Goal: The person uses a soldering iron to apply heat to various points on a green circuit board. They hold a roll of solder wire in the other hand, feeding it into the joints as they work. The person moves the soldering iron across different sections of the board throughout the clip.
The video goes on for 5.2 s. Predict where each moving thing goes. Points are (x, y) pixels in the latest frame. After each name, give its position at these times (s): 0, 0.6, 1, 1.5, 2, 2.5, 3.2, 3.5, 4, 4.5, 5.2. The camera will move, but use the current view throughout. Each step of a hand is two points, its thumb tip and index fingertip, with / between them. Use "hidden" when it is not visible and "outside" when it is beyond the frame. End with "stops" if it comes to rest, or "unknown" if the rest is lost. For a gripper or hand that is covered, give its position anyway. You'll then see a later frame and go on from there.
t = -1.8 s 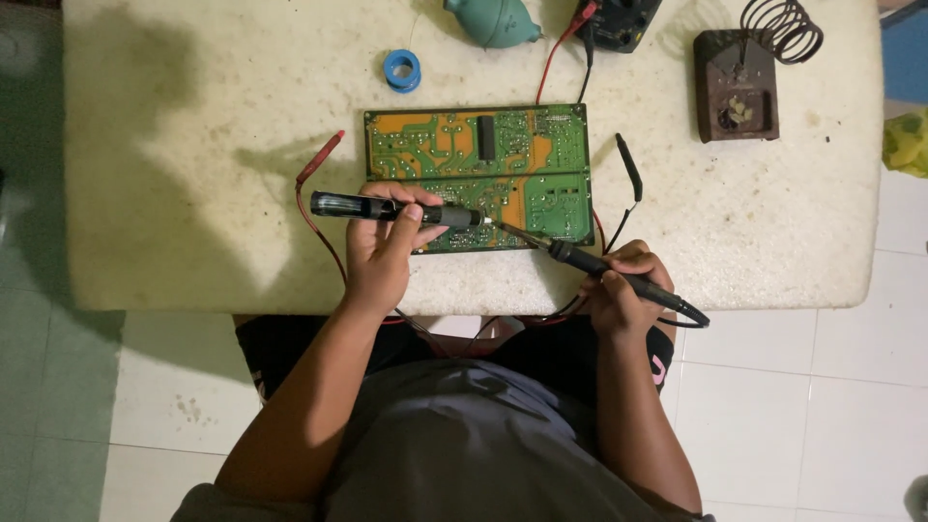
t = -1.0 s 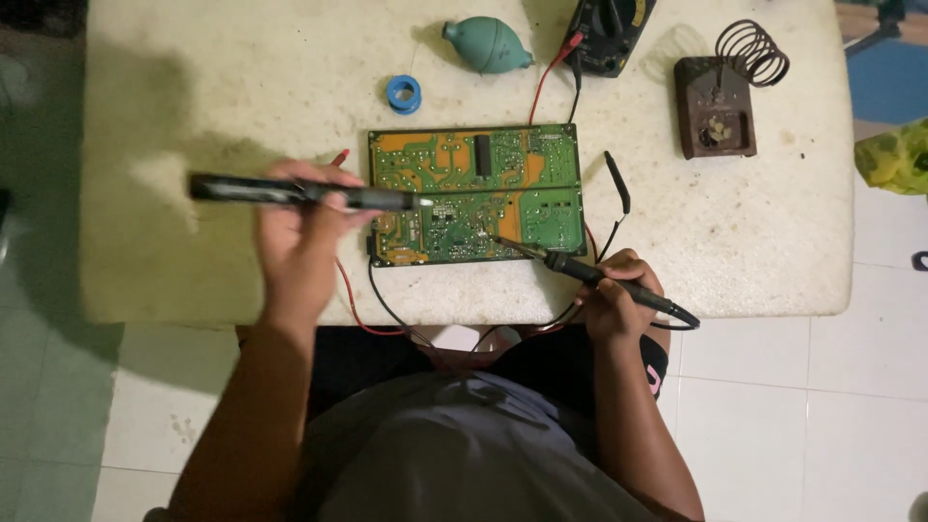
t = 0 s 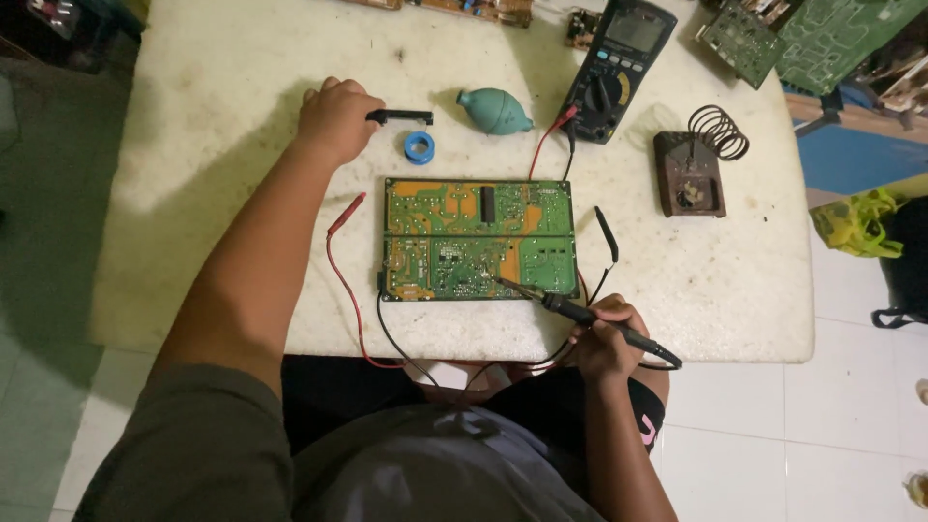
black desoldering pump: (374, 115) (344, 119) (344, 119) (344, 119) (344, 119) (344, 119) (344, 119) hidden hidden hidden hidden
blue and yellow solder wire spool: (419, 146) (425, 145) (430, 130) (414, 228) (408, 301) (415, 291) (415, 305) (416, 306) (419, 305) stops
black soldering iron: (577, 310) (577, 309) (577, 309) (572, 306) (574, 294) (553, 284) (551, 308) (548, 313) (541, 316) stops
left hand: (375, 122)/(384, 113) (424, 154)/(424, 141) (412, 119)/(419, 128) (424, 238)/(430, 215) (430, 303)/(412, 281) (426, 296)/(423, 277) (430, 310)/(425, 284) (430, 316)/(430, 286) (432, 313)/(432, 283) stops
right hand: (596, 322)/(595, 320) (595, 324)/(597, 320) (595, 321)/(597, 320) (595, 322)/(597, 319) (582, 322)/(602, 310) (584, 317)/(575, 292) (563, 322)/(578, 327) (557, 323)/(574, 329) (546, 326)/(562, 331) stops

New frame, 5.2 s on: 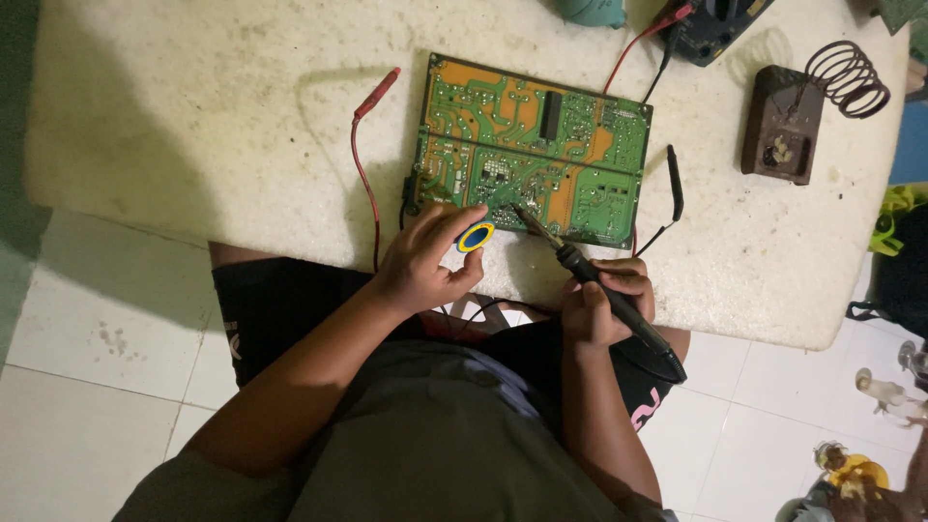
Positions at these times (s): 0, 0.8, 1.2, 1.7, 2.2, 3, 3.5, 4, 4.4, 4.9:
black soldering iron: (583, 268) (583, 269) (583, 269) (582, 269) (606, 281) (596, 284) (596, 284) (596, 283) (596, 283) (623, 287)
right hand: (592, 276)/(608, 289) (584, 280)/(600, 291) (585, 279)/(601, 290) (583, 278)/(601, 291) (613, 295)/(626, 304) (606, 295)/(618, 306) (604, 296)/(617, 306) (599, 298)/(614, 310) (599, 298)/(614, 310) (633, 310)/(654, 299)

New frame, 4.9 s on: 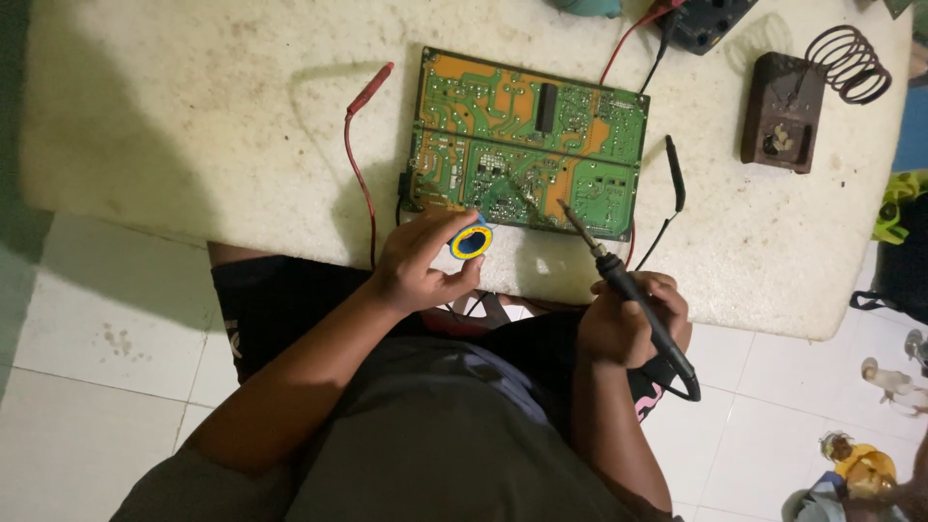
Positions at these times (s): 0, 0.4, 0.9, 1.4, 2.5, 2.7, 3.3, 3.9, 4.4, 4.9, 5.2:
blue and yellow solder wire spool: (470, 239) (474, 240) (479, 237) (480, 238) (482, 238) (478, 242) (478, 243) (478, 242) (454, 233) (245, 136) (250, 128)
black soldering iron: (621, 281) (595, 288) (589, 287) (589, 286) (589, 285) (597, 288) (591, 289) (591, 288) (650, 286) (708, 275) (709, 275)
left hand: (477, 254)/(478, 214) (479, 255)/(484, 216) (481, 251)/(489, 212) (482, 253)/(488, 213) (485, 253)/(492, 212) (483, 257)/(488, 217) (481, 258)/(489, 219) (483, 259)/(489, 218) (465, 247)/(457, 212) (277, 139)/(214, 128) (284, 128)/(215, 123)
right hand: (630, 303)/(652, 292) (604, 304)/(614, 302) (598, 306)/(608, 303) (595, 301)/(605, 300) (591, 299)/(602, 300) (604, 303)/(615, 304) (599, 303)/(608, 306) (597, 304)/(607, 305) (664, 314)/(670, 304) (735, 308)/(724, 294) (742, 303)/(728, 286)

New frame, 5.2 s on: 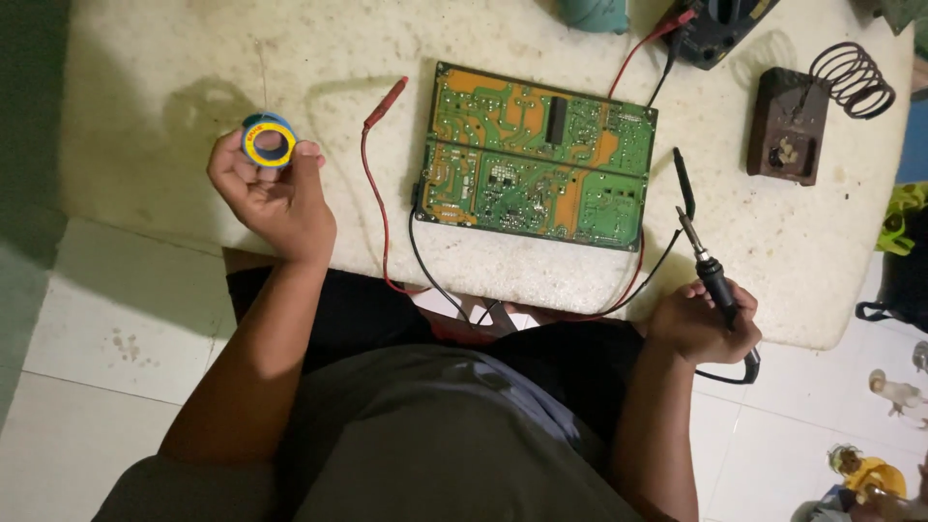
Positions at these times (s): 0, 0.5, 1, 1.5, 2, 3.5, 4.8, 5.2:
blue and yellow solder wire spool: (268, 141) (278, 141) (276, 143) (426, 238) (491, 218) (497, 202) (500, 200) (507, 190)
black soldering iron: (716, 286) (713, 281) (709, 279) (736, 273) (621, 227) (588, 241) (588, 244) (597, 230)
left hand: (300, 140)/(235, 135) (310, 139)/(243, 133) (312, 140)/(242, 134) (442, 257)/(422, 218) (498, 230)/(495, 195) (504, 214)/(506, 175) (504, 214)/(505, 174) (510, 204)/(509, 166)
right hand: (750, 313)/(736, 297) (746, 307)/(731, 293) (739, 306)/(729, 293) (764, 310)/(761, 285) (629, 244)/(637, 241) (594, 251)/(600, 259) (589, 253)/(599, 257) (594, 239)/(605, 243)

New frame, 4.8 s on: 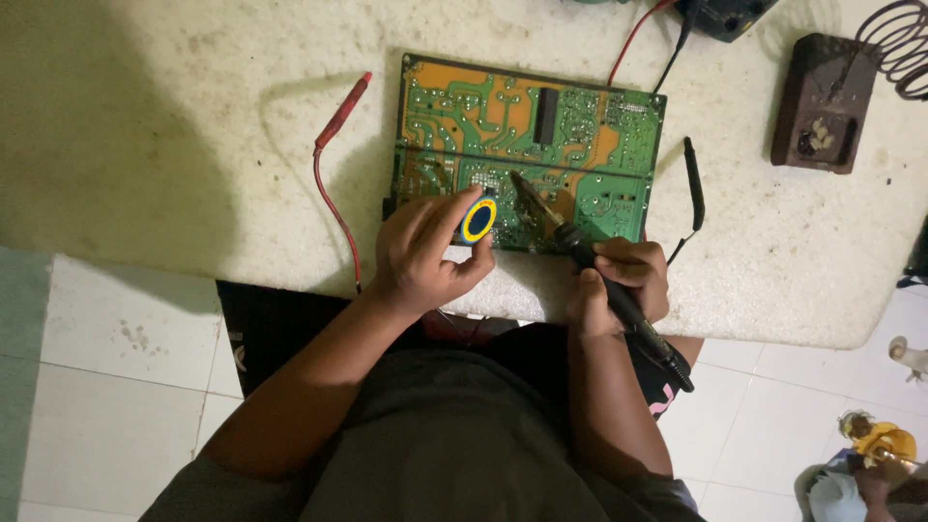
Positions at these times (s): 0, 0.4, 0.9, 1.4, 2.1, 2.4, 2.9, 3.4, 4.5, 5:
blue and yellow solder wire spool: (477, 219) (485, 207) (488, 198) (488, 199) (487, 200) (488, 200) (506, 203) (510, 197) stops
black soldering iron: (583, 255) (591, 245) (580, 242) (575, 241) (574, 240) (574, 240) (608, 245) (595, 241) stops
left hand: (483, 233)/(481, 190) (490, 221)/(486, 182) (494, 214)/(487, 171) (495, 216)/(488, 170) (495, 216)/(488, 170) (494, 216)/(488, 170) (512, 220)/(510, 173) (518, 213)/(517, 168) stops
right hand: (583, 267)/(596, 270) (587, 255)/(601, 257) (573, 257)/(589, 256) (571, 251)/(584, 252) (574, 251)/(585, 253) (572, 253)/(583, 252) (607, 260)/(614, 261) (588, 254)/(600, 260) (580, 248)/(590, 253) (581, 250)/(590, 255)

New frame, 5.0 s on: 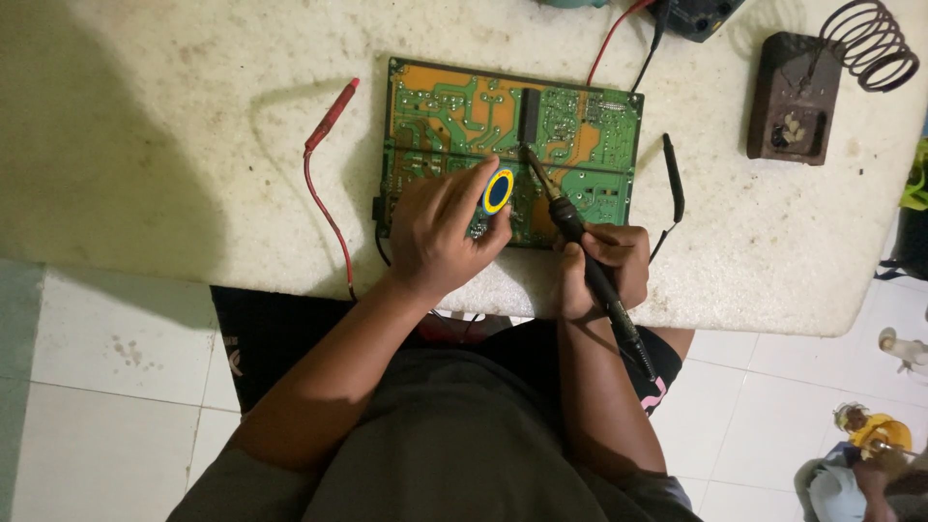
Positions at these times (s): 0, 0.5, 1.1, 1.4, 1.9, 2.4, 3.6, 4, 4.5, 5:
blue and yellow solder wire spool: (496, 190) (493, 202) (418, 284) (420, 285) (428, 291) (401, 294) (329, 293) (325, 322) (338, 258) (373, 266)
black soldering iron: (573, 231) (596, 237) (606, 227) (608, 228) (607, 225) (606, 227) (603, 227) (603, 227) (601, 227) (529, 265)
left hand: (506, 206)/(501, 158) (503, 214)/(497, 173) (424, 287)/(429, 288) (427, 287)/(433, 294) (441, 301)/(430, 292) (426, 311)/(398, 281) (390, 280)/(360, 283) (359, 431)/(365, 317) (362, 264)/(336, 235) (380, 274)/(381, 252)
right hand: (566, 242)/(576, 248) (598, 256)/(605, 255) (615, 244)/(621, 247) (619, 242)/(623, 245) (618, 240)/(623, 243) (615, 241)/(620, 244) (616, 241)/(621, 244) (616, 242)/(620, 243) (615, 242)/(621, 243) (532, 283)/(549, 284)

